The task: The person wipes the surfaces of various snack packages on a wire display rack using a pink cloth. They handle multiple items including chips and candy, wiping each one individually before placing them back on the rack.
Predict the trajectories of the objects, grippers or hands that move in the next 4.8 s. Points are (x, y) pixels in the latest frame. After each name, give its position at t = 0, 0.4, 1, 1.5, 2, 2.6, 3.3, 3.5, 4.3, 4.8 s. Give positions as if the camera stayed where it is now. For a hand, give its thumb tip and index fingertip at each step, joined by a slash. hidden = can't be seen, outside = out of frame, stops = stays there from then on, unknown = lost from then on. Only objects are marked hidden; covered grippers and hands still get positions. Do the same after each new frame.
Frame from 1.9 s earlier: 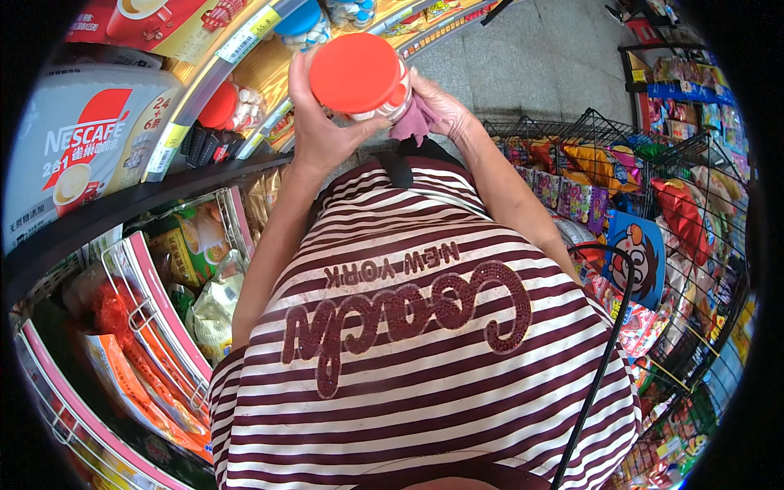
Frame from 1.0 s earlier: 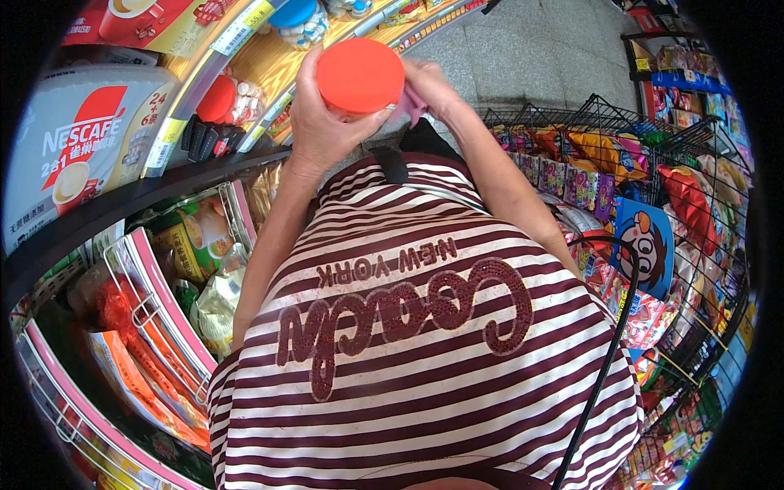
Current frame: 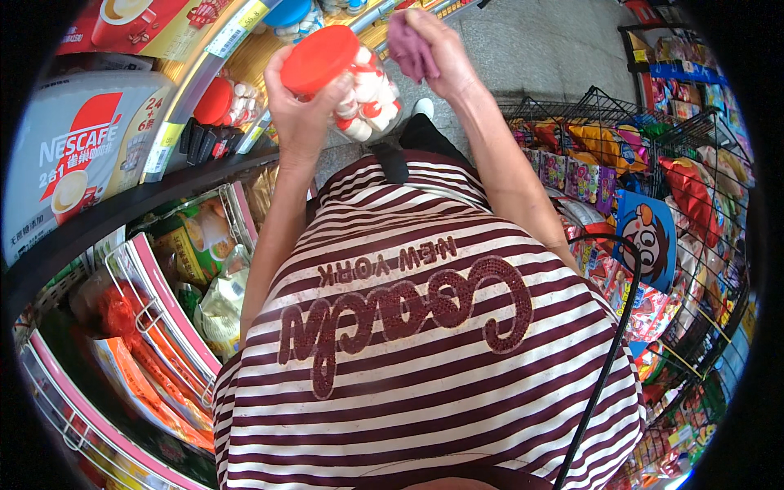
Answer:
red-lidded clear candy jar: (347, 86) (359, 86) (290, 90) (266, 59) (266, 53) (259, 54) stops
pink cloth: (412, 50) (397, 76) (380, 107) (412, 101) (414, 100) (409, 100) (415, 95) (422, 93) (409, 95) (384, 109)
left hand: (345, 76)/(299, 50) (312, 69)/(299, 54) (289, 80)/(239, 83) (269, 45)/(220, 52) (275, 47)/(218, 58) (277, 65)/(249, 78) (358, 36)/(339, 17) (363, 20)/(351, 1) (343, 70)/(336, 60) (238, 122)/(207, 114)
right hand: (412, 14)/(389, 21) (390, 37)/(359, 49) (370, 77)/(357, 95) (409, 70)/(391, 82) (410, 68)/(395, 82) (405, 69)/(395, 86) (413, 64)/(401, 80) (420, 61)/(408, 76) (402, 66)/(391, 81) (371, 80)/(362, 95)

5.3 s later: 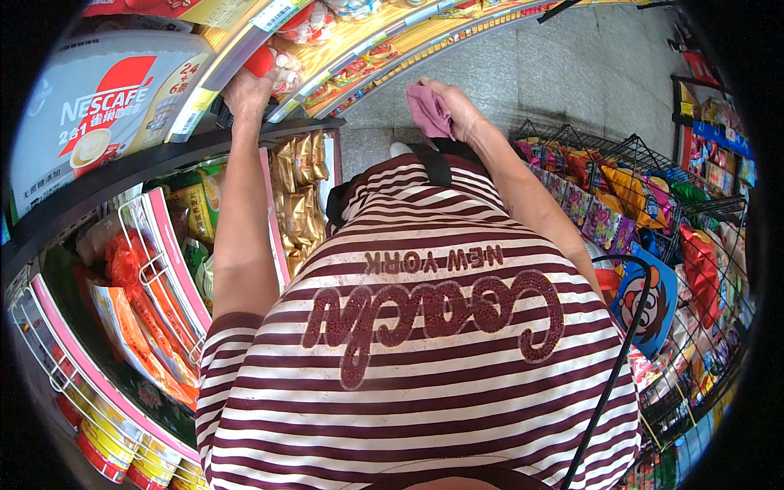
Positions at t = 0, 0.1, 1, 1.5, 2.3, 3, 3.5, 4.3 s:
red-lidded clear candy jar: (273, 69) (273, 69) (323, 82) (410, 81) (385, 76) (416, 87) (406, 83) (392, 75)
pink cloth: (429, 110) (428, 110) (421, 111) (449, 122) (460, 75) (428, 47) (434, 64) (441, 85)
left hand: (278, 66)/(236, 55) (278, 69)/(234, 57) (345, 98)/(291, 65) (434, 123)/(365, 39) (413, 103)/(346, 38) (435, 118)/(382, 39) (377, 79)/(324, 39) (356, 59)/(320, 42)
right hand: (422, 79)/(409, 95) (423, 78)/(410, 94) (414, 80)/(403, 94) (452, 58)/(424, 56) (476, 45)/(459, 54) (422, 36)/(420, 25) (443, 56)/(409, 55) (459, 61)/(448, 58)

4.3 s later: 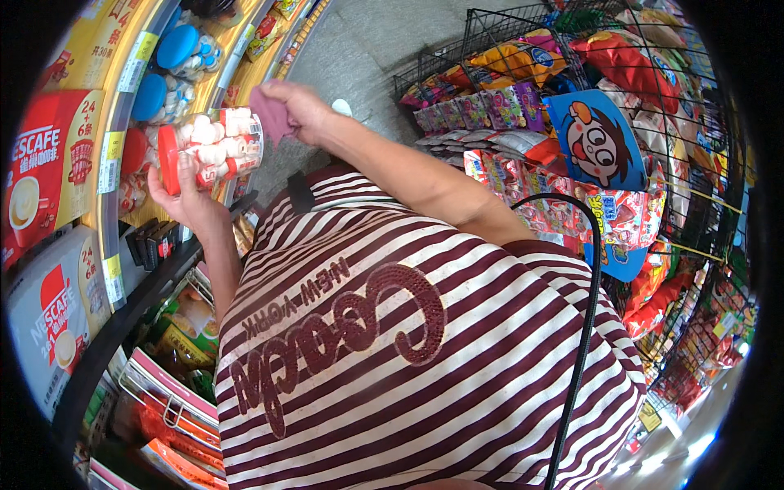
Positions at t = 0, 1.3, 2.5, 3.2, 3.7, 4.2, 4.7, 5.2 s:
red-lidded clear candy jar: (213, 148) (150, 201) (150, 194) (146, 197) (146, 197) (146, 197) (146, 197) hidden
pink cloth: (271, 116) (281, 130) (282, 123) (268, 134) (266, 142) (241, 117) (315, 42) (395, 55)
left hand: (184, 158)/(159, 164) (151, 186)/(123, 214) (155, 182)/(129, 216) (173, 199)/(145, 218) (235, 168)/(226, 158) (336, 106)/(327, 67) (401, 70)/(407, 39) (441, 103)/(453, 92)
right hand: (266, 87)/(261, 91) (270, 103)/(260, 119) (273, 96)/(263, 110) (257, 109)/(252, 121) (252, 116)/(250, 124) (258, 86)/(246, 92) (342, 26)/(326, 25) (427, 63)/(415, 54)

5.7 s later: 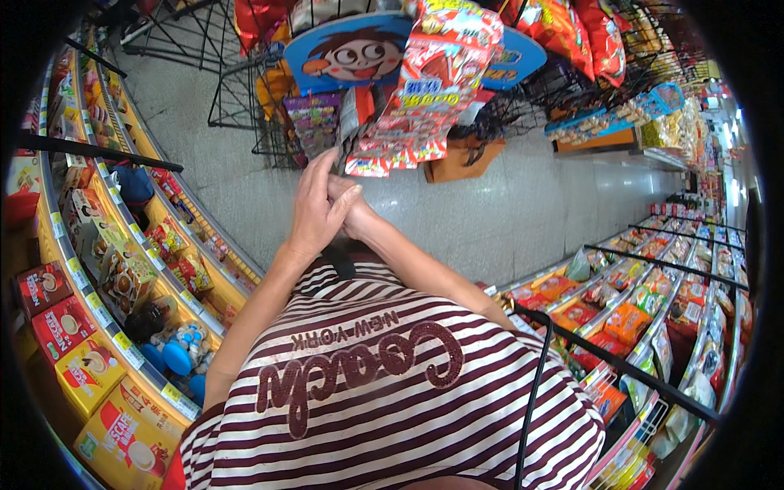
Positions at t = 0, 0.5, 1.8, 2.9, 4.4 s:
pink cloth: (314, 183) (473, 146) (414, 145) (427, 155) (465, 112)
strip of red candy packets: (429, 93) (434, 78) (404, 83) (393, 79) (389, 76)
left hand: (357, 190)/(333, 152) (403, 101)/(394, 85) (389, 126)/(379, 124) (394, 123)/(387, 117) (385, 130)/(378, 118)
right hand: (320, 179)/(308, 187) (481, 138)/(456, 133) (406, 150)/(421, 132) (424, 157)/(428, 146) (462, 107)/(469, 102)

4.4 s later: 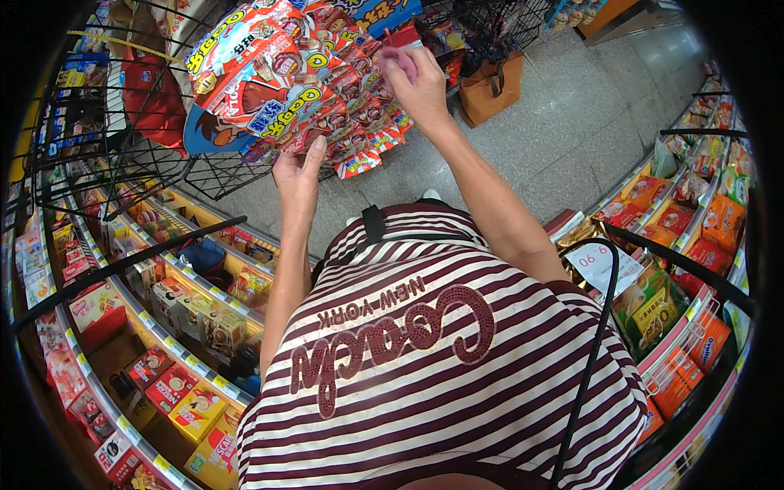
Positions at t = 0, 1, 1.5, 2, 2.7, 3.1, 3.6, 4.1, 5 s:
pink cloth: (396, 65) outside (439, 65) (395, 30) (416, 47) (313, 37) (254, 70) (336, 161) (330, 194)
strip of red candy packets: (284, 98) (283, 94) (291, 89) (267, 96) (271, 98) (213, 140) (199, 157) (254, 112) (256, 198)
left hand: (321, 140)/(316, 129) (321, 156)/(316, 145) (330, 156)/(323, 146) (324, 163)/(314, 153) (334, 163)/(313, 149) (309, 151)/(291, 136) (315, 145)/(302, 132) (330, 159)/(307, 140) (287, 170)/(271, 163)
right hand: (388, 63)/(393, 52) (363, 2)/outside (432, 56)/(435, 53) (389, 22)/(392, 12) (411, 32)/(411, 24) (299, 39)/(288, 12) (258, 76)/(226, 62) (345, 168)/(323, 151) (335, 196)/(319, 186)

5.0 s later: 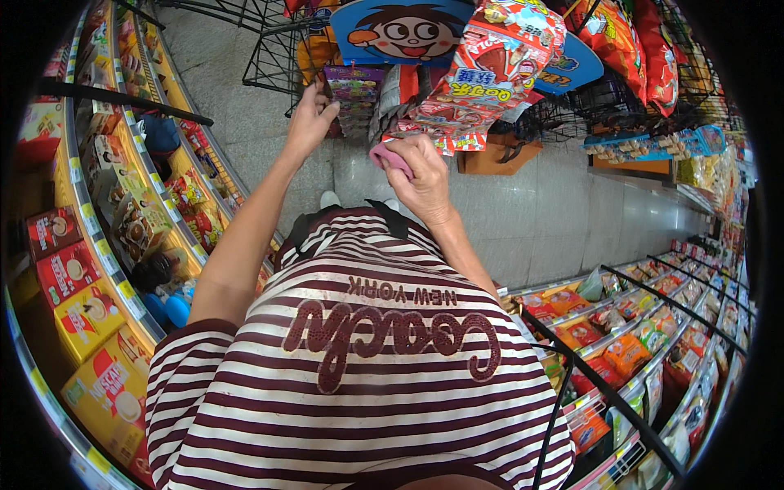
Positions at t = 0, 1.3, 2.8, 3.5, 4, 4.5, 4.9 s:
pink cloth: (391, 159) (365, 193) (334, 160) (369, 188) (367, 165) (361, 200) (384, 192)
strip of purple candy packets: (353, 96) (353, 102) (344, 118) (359, 119) (352, 122) (358, 134) (361, 133)
left hand: (338, 106)/(322, 89) (357, 94)/(355, 83) (337, 102)/(353, 111) (358, 134)/(362, 131) (347, 133)/(355, 138) (352, 130)/(362, 135) (345, 131)/(357, 135)
right hand: (391, 164)/(389, 147) (354, 188)/(358, 184) (338, 171)/(337, 158) (367, 198)/(374, 182) (362, 176)/(373, 157) (361, 206)/(365, 199) (378, 184)/(380, 183)

